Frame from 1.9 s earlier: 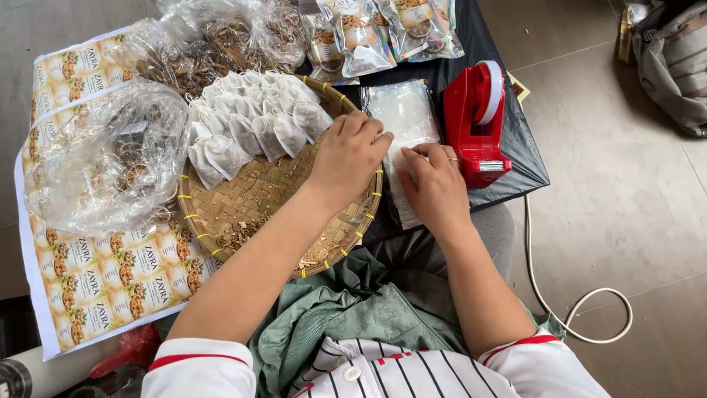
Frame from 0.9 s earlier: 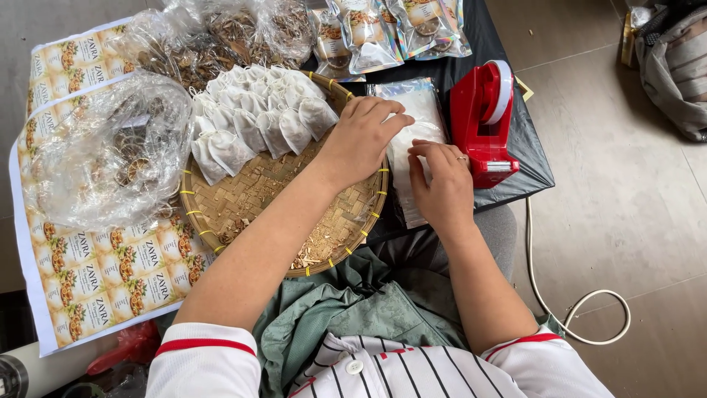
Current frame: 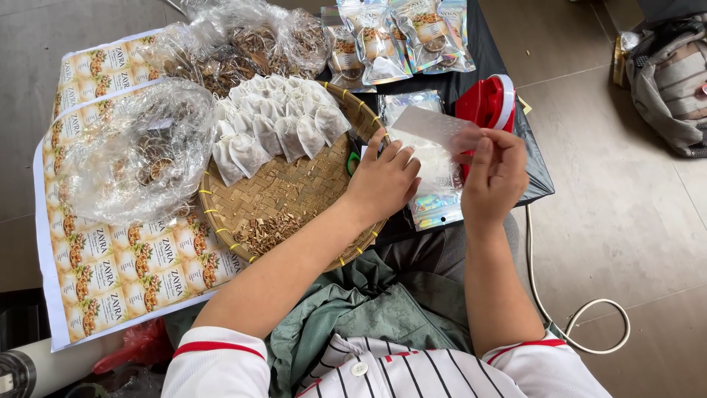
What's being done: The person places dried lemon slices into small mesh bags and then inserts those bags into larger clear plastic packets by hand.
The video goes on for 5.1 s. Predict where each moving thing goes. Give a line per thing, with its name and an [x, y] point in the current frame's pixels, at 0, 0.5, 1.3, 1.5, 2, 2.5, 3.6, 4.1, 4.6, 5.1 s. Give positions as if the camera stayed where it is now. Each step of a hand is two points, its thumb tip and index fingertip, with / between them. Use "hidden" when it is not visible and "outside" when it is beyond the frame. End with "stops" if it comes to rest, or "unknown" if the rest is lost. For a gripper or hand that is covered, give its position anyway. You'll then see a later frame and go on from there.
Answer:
small clear dotted plastic packet: [433, 129] [436, 139] [309, 189] [308, 189] [303, 203] [306, 208] [290, 211] [299, 210] [299, 209] [304, 203]
left hand: [420, 177]/[414, 162] [387, 172]/[403, 159] [245, 237]/[234, 242] [232, 230]/[228, 212] [326, 221]/[287, 182] [294, 217]/[288, 194] [280, 214]/[269, 193] [277, 214]/[275, 198] [281, 213]/[275, 195] [307, 222]/[289, 187]
right hand: [492, 142]/[484, 135] [496, 146]/[485, 140] [345, 170]/[340, 168] [343, 170]/[338, 170] [320, 186]/[313, 187] [328, 179]/[320, 179] [325, 188]/[326, 170] [331, 185]/[316, 186] [331, 190]/[315, 191] [329, 189]/[325, 189]

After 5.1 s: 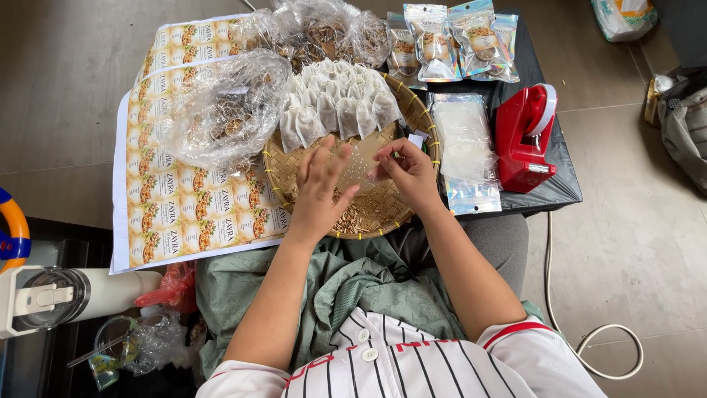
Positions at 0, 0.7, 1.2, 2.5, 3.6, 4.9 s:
small clear dotted plastic packet: [357, 166] [357, 169] [353, 182] [295, 134] [290, 139] [301, 128]
plastic bag of dried lemon slices: [224, 112] [224, 112] [224, 112] [241, 109] [229, 109] [218, 94]
small white paper slip: [236, 90] [236, 90] [236, 90] [236, 90] [236, 90] [261, 94]
left hand: [356, 184]/[350, 146] [354, 185]/[355, 178] [351, 190]/[356, 179] [251, 124]/[220, 74] [232, 98]/[204, 38] [236, 100]/[226, 67]
right hand: [382, 155]/[379, 154] [396, 144]/[391, 156] [357, 188]/[361, 132] [281, 137]/[270, 116] [253, 128]/[238, 57] [258, 99]/[266, 100]

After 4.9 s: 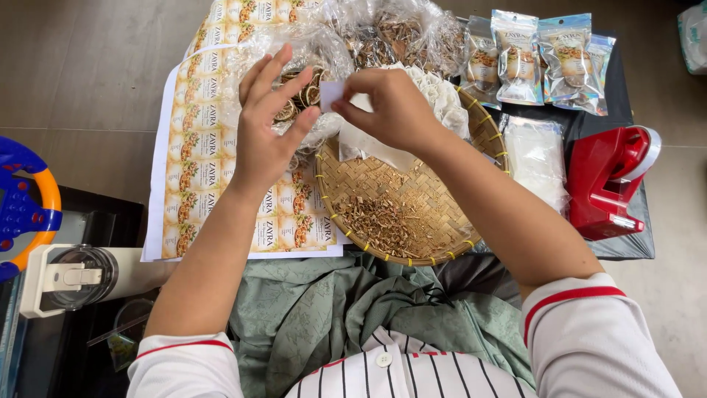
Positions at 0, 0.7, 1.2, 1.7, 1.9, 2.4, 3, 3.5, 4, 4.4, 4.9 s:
small clear dotted plastic packet: [376, 144] [430, 138] [346, 150] hidden hidden hidden hidden [385, 155] [395, 172] [420, 177] [429, 204]
plastic bag of dried lemon slices: [293, 94] [293, 94] [278, 95] [285, 93] [284, 91] [287, 90] [290, 91] [299, 93] stops
small white paper slip: [331, 96] [431, 230] stops
left hand: [316, 108]/[309, 69] [267, 103]/[281, 86] [273, 109]/[270, 54] [265, 77]/[259, 81] [247, 99]/[254, 43] [251, 80]/[263, 67] [250, 118]/[264, 70] [366, 180]/[351, 131] [334, 131]/[336, 128] [389, 185]/[369, 138] [415, 213]/[400, 177]
right hand: [334, 106]/[342, 108] [379, 122]/[376, 113] [318, 155]/[341, 124] [310, 91]/[303, 28] [333, 64]/[312, 64] [321, 56]/[342, 78] [327, 121]/[317, 50] [367, 126]/[375, 98] [396, 151]/[392, 113] [425, 153]/[439, 114] [444, 207]/[451, 189]

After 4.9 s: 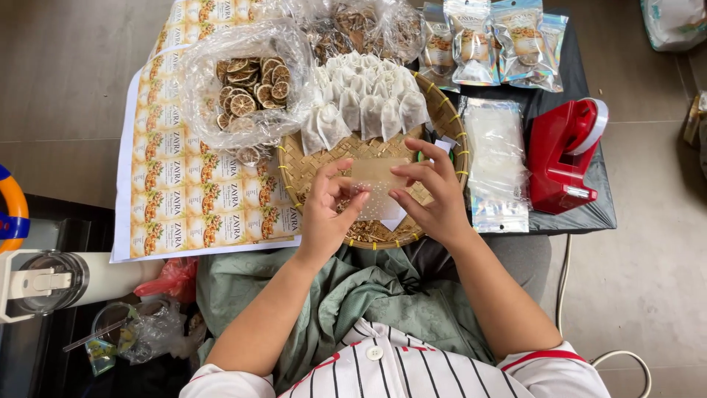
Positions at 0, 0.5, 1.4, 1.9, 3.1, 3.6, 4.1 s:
small clear dotted plastic packet: [378, 186] [377, 189] [399, 160] [399, 159] [386, 172] [391, 176] [382, 183]
left hand: [367, 197]/[349, 162] [372, 196]/[368, 186] [351, 188]/[333, 168] [308, 208]/[316, 205] [361, 288]/[323, 258] [398, 196]/[385, 148] [387, 201]/[379, 155]
right hand: [392, 188]/[394, 169] [389, 190]/[386, 180] [424, 164]/[431, 160] [424, 164]/[432, 160] [412, 174]/[419, 172] [400, 181]/[405, 175] [394, 188]/[395, 182]

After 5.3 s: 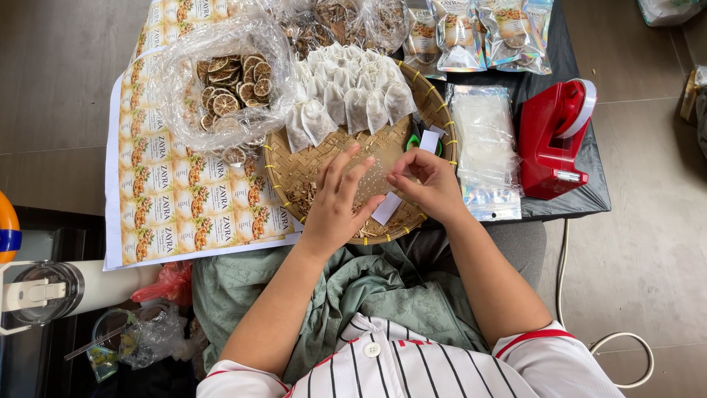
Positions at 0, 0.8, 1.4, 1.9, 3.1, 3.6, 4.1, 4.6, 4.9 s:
small clear dotted plastic packet: [373, 177] [371, 176] [381, 168] [386, 166] [375, 182] [374, 179] [358, 172] [342, 164] [345, 164]
filled white mesh tea bag: [400, 102] [400, 102] [400, 102] [400, 102] [400, 102] [400, 102] [400, 102] [395, 102] [408, 115]
left hand: [382, 196]/[374, 158] [364, 182]/[367, 159] [382, 196]/[374, 151] [375, 191]/[363, 150] [367, 182]/[363, 166] [360, 178]/[359, 169] [342, 172]/[341, 160] [327, 164]/[325, 151] [332, 163]/[329, 150]
right hand: [384, 177]/[391, 171] [382, 176]/[388, 171] [393, 170]/[397, 167] [407, 167]/[410, 162] [390, 188]/[369, 164] [396, 185]/[382, 158] [409, 138]/[403, 106] [407, 114]/[393, 78] [403, 124]/[416, 102]

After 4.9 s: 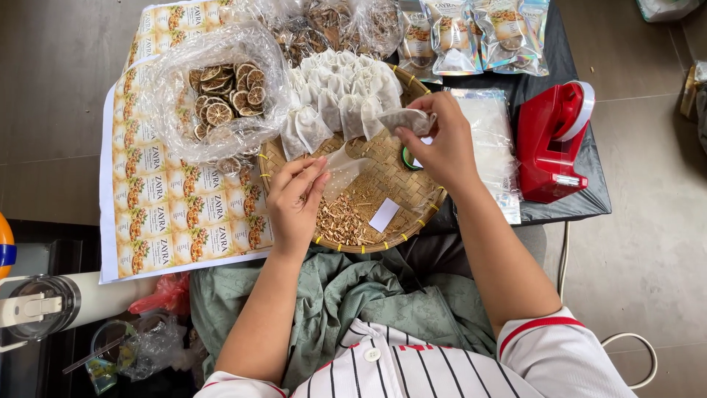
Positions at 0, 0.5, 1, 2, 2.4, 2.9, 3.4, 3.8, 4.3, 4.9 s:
small clear dotted plastic packet: [342, 172] [351, 175] [350, 179] [348, 182] [350, 190] [371, 193] [366, 192] [360, 190] [372, 184] [365, 179]
filled white mesh tea bag: [405, 122] [388, 148] [365, 169] [348, 184] [347, 194] [370, 201] [366, 199] [361, 192] [366, 187] [361, 183]
left hand: [329, 172]/[325, 159] [337, 177]/[336, 165] [338, 179]/[335, 165] [345, 185]/[339, 168] [352, 196]/[343, 168] [366, 208]/[351, 156] [362, 211]/[349, 157] [361, 209]/[343, 161] [278, 160]/[282, 143] [239, 136]/[215, 110]
right hand: [400, 130]/[413, 109] [395, 153]/[408, 145] [379, 169]/[386, 157] [374, 180]/[362, 166] [368, 190]/[367, 180] [375, 183]/[375, 175] [375, 187]/[377, 160] [368, 206]/[364, 181] [365, 192]/[378, 187] [366, 188]/[377, 181]

